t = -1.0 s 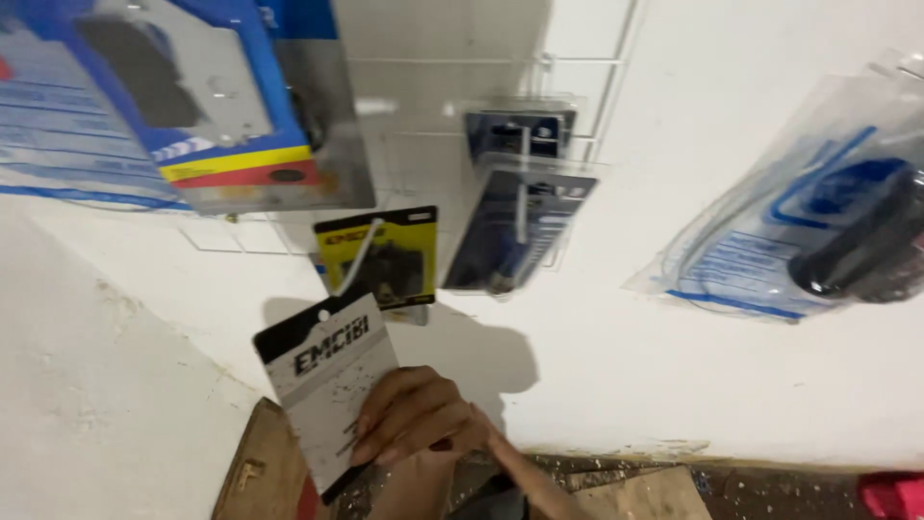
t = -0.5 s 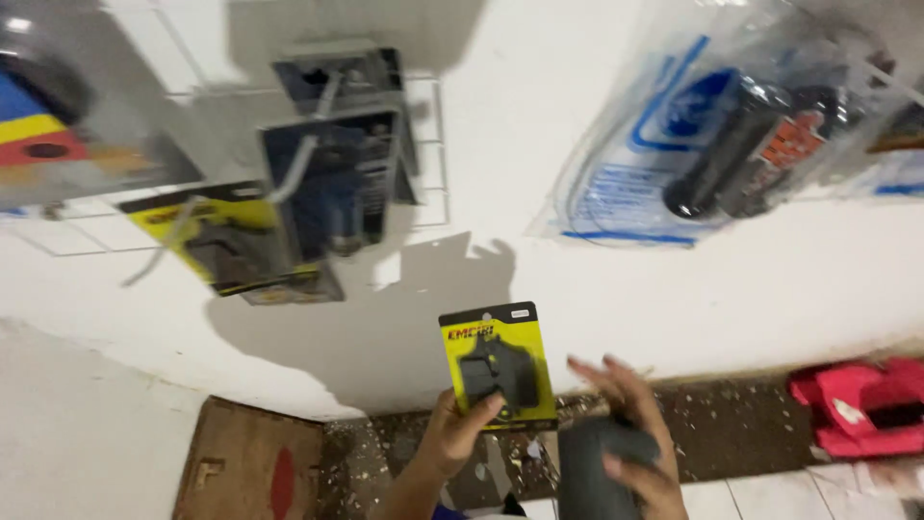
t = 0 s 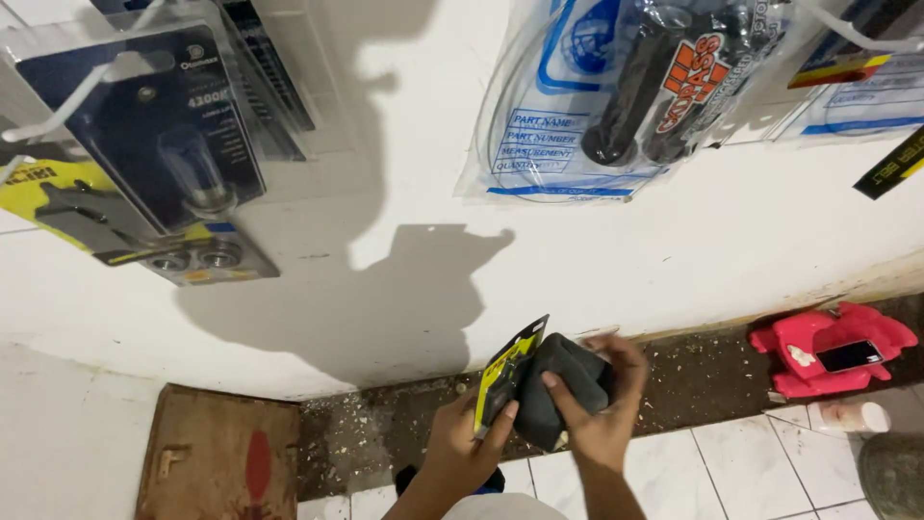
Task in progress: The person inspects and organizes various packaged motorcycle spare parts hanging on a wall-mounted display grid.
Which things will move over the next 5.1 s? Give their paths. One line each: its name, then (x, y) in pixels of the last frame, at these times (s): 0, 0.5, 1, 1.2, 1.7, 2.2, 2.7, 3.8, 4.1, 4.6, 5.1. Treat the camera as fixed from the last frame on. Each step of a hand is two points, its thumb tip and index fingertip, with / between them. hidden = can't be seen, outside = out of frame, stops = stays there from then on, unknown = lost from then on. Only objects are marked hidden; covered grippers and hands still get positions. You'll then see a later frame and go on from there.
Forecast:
yellow and black EMCIBI brake pad package: (507, 374) (499, 359) (488, 353) (495, 353) (510, 363) (500, 361) (492, 346) (501, 345) (489, 341) (505, 355) (517, 369)
dark gray folded cloth: (560, 387) (545, 395) (550, 370) (543, 366) (561, 371) (555, 363) (540, 363) (550, 360) (525, 397) (545, 402) (572, 391)
left hand: (511, 411)/(512, 402) (501, 396)/(504, 380) (496, 385)/(497, 387) (500, 389)/(501, 372) (508, 399)/(506, 400) (499, 396)/(502, 409) (487, 383)/(483, 398) (499, 385)/(489, 400) (485, 387)/(484, 403) (499, 399)/(503, 405) (508, 410)/(502, 425)
right hand: (542, 380)/(606, 339) (516, 414)/(528, 383) (543, 394)/(561, 347) (537, 394)/(553, 343) (546, 391)/(568, 352) (541, 375)/(556, 348) (528, 377)/(539, 344) (533, 378)/(557, 337) (533, 394)/(540, 364) (538, 417)/(553, 375) (552, 402)/(577, 367)

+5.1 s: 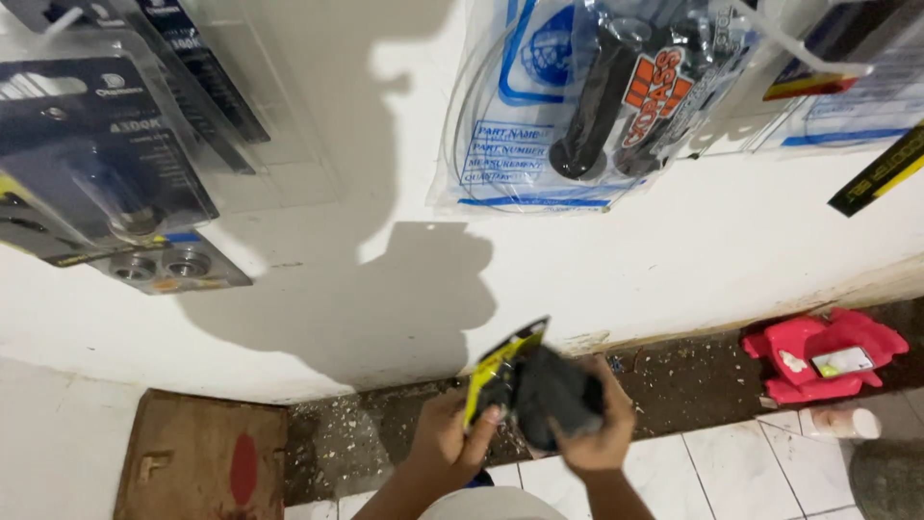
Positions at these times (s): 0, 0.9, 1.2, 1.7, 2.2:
yellow and black EMCIBI brake pad package: (502, 373) (475, 376) (457, 372) (463, 378) (486, 387)
dark gray folded cloth: (557, 396) (543, 399) (536, 409) (538, 412) (581, 382)
left hand: (492, 415)/(486, 430) (466, 410)/(477, 417) (455, 410)/(471, 415) (453, 418)/(462, 433) (470, 423)/(475, 435)
right hand: (537, 406)/(562, 371) (529, 414)/(551, 369) (523, 416)/(535, 374) (524, 414)/(527, 379) (567, 389)/(583, 355)

